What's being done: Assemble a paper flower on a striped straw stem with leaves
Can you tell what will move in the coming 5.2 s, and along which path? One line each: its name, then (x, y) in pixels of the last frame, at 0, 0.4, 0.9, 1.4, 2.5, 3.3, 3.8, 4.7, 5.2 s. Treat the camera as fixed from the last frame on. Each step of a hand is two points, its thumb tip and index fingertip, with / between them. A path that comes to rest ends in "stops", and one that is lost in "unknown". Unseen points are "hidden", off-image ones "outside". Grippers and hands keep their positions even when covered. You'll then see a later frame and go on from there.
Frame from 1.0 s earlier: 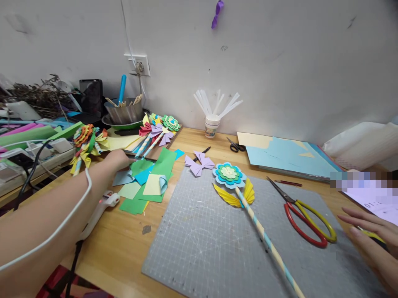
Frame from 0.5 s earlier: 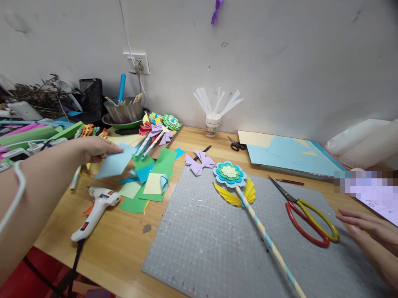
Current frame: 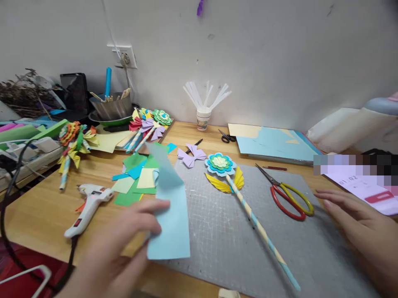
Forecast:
light blue paper strip: (139, 188) (171, 217) (174, 220) (169, 220) (170, 215) (164, 229) (164, 251) (155, 209) (169, 202)
red pencil: (274, 168) (274, 168) (272, 167) (213, 239) (185, 218) (184, 225) (181, 252) (203, 210) (206, 214)
right hand: (322, 201)/(314, 197) (304, 192)/(297, 188) (269, 160)/(268, 155) (200, 236)/(197, 236) (172, 229)/(177, 212) (177, 234)/(172, 215) (169, 271)/(166, 257) (184, 214)/(198, 210) (184, 216)/(197, 212)

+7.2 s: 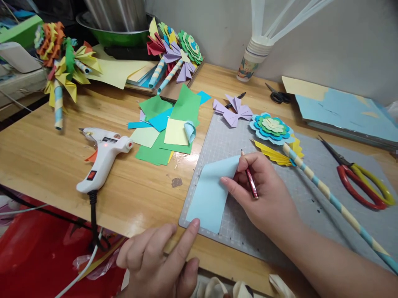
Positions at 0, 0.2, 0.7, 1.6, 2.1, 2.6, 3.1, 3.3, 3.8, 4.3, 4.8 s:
light blue paper strip: (210, 194) (211, 194) (222, 172) (213, 181) stops
red pencil: (250, 177) (248, 176) (279, 152) (229, 191) (262, 161) (243, 150) (238, 146) stops
left hand: (186, 249)/(196, 224) (187, 250)/(197, 223) (192, 248)/(200, 224) (195, 245)/(205, 223) (194, 250)/(205, 224) (193, 250)/(205, 224) (192, 250)/(204, 224) (192, 249)/(204, 223) (194, 251)/(207, 226) stops
right hand: (223, 178)/(237, 175) (223, 178)/(236, 173) (246, 156)/(274, 146) (218, 192)/(216, 194) (231, 162)/(243, 158) (226, 158)/(234, 148) (226, 155)/(224, 145) stops

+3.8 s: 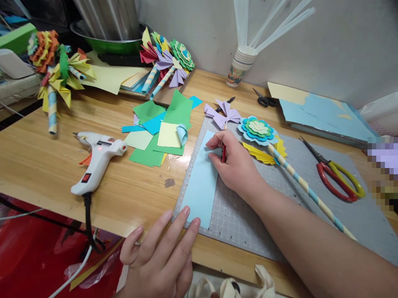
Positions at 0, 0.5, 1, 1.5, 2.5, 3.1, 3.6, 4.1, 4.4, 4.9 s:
light blue paper strip: (203, 180) (203, 179) (203, 178) (203, 178) (203, 181) (204, 180) (206, 171) (204, 171) (205, 171) (203, 177)
red pencil: (224, 147) (224, 147) (225, 147) (224, 148) (216, 148) (214, 157) (210, 181) (209, 183) (209, 181) (217, 168)
left hand: (186, 247)/(198, 222) (185, 245)/(198, 222) (185, 244)/(198, 222) (187, 244)/(198, 223) (199, 237)/(200, 221) (202, 228)/(203, 204) (200, 226)/(201, 204) (200, 226)/(200, 205) (200, 226)/(201, 204) (200, 223)/(202, 204)
right hand: (215, 156)/(211, 147) (215, 156)/(211, 147) (215, 156)/(211, 146) (215, 156)/(211, 147) (228, 130)/(199, 135) (206, 147)/(197, 162) (199, 186)/(206, 189) (198, 185)/(206, 193) (198, 185)/(206, 191) (201, 170)/(210, 176)

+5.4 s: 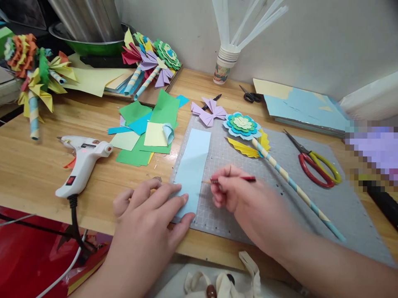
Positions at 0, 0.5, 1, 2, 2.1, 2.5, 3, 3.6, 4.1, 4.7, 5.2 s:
light blue paper strip: (192, 172) (193, 172) (192, 171) (191, 172) (190, 172) (189, 184) (203, 173) (202, 196) (199, 173) (200, 170) (199, 168)
red pencil: (230, 180) (224, 233) (223, 233) (240, 164) (240, 151) (219, 160) (259, 153) (244, 208) (251, 209) (245, 220) (239, 232)
left hand: (187, 211)/(187, 201) (189, 209)/(186, 203) (188, 208)/(186, 203) (181, 222)/(189, 200) (179, 222)/(189, 200) (175, 217)/(182, 196) (181, 193)/(185, 192) (210, 221)/(213, 223) (204, 186)/(195, 188) stops
right hand: (217, 178)/(215, 181) (210, 233)/(211, 238) (207, 231)/(211, 239) (220, 163)/(221, 158) (217, 153)/(224, 147) (196, 168)/(210, 157) (231, 155)/(250, 144) (245, 215)/(233, 212) (249, 216)/(237, 209) (247, 221)/(222, 215) (240, 230)/(223, 230)

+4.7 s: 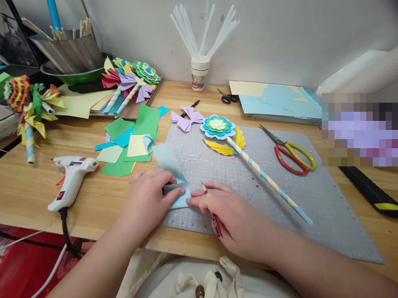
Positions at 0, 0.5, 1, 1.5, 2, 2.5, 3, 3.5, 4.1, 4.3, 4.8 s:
light blue paper strip: (174, 174) (174, 173) (175, 172) (176, 172) (177, 175) (175, 175) (190, 218) (193, 203) (208, 207) (207, 207) (211, 210)
red pencil: (213, 214) (209, 226) (209, 228) (206, 233) (186, 239) (215, 229) (237, 208) (212, 189) (232, 194) (232, 194) (243, 197)
left hand: (181, 187)/(173, 191) (181, 186)/(174, 191) (177, 184)/(172, 189) (177, 184)/(172, 184) (179, 186)/(172, 184) (181, 193)/(174, 183) (185, 217)/(167, 211) (164, 198)/(167, 185) (167, 204)/(181, 189) (166, 204)/(181, 189) (164, 207)/(176, 193)
right hand: (216, 216)/(192, 212) (210, 225)/(194, 226) (209, 226)/(192, 225) (205, 229)/(191, 227) (187, 242)/(179, 239) (220, 229)/(196, 219) (201, 243)/(225, 218) (207, 194)/(208, 191) (227, 193)/(227, 196) (228, 195)/(227, 199) (231, 198)/(235, 201)

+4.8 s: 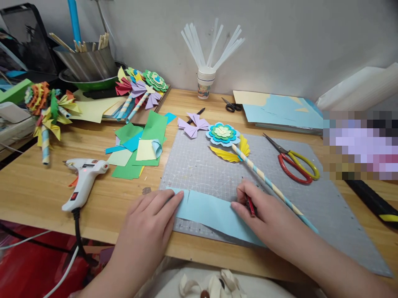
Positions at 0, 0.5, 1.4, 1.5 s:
light blue paper strip: (218, 215) (239, 227) (204, 242) (192, 228)
red pencil: (249, 203) (272, 212) (264, 192) (253, 176)
small light blue paper square: (179, 203) (177, 202) (179, 156) (179, 156)
left hand: (172, 211)/(183, 197) (174, 203)/(178, 191) unknown
right hand: (237, 204)/(241, 207) (261, 219)/(265, 226) (244, 212)/(260, 230) (230, 197)/(243, 213)

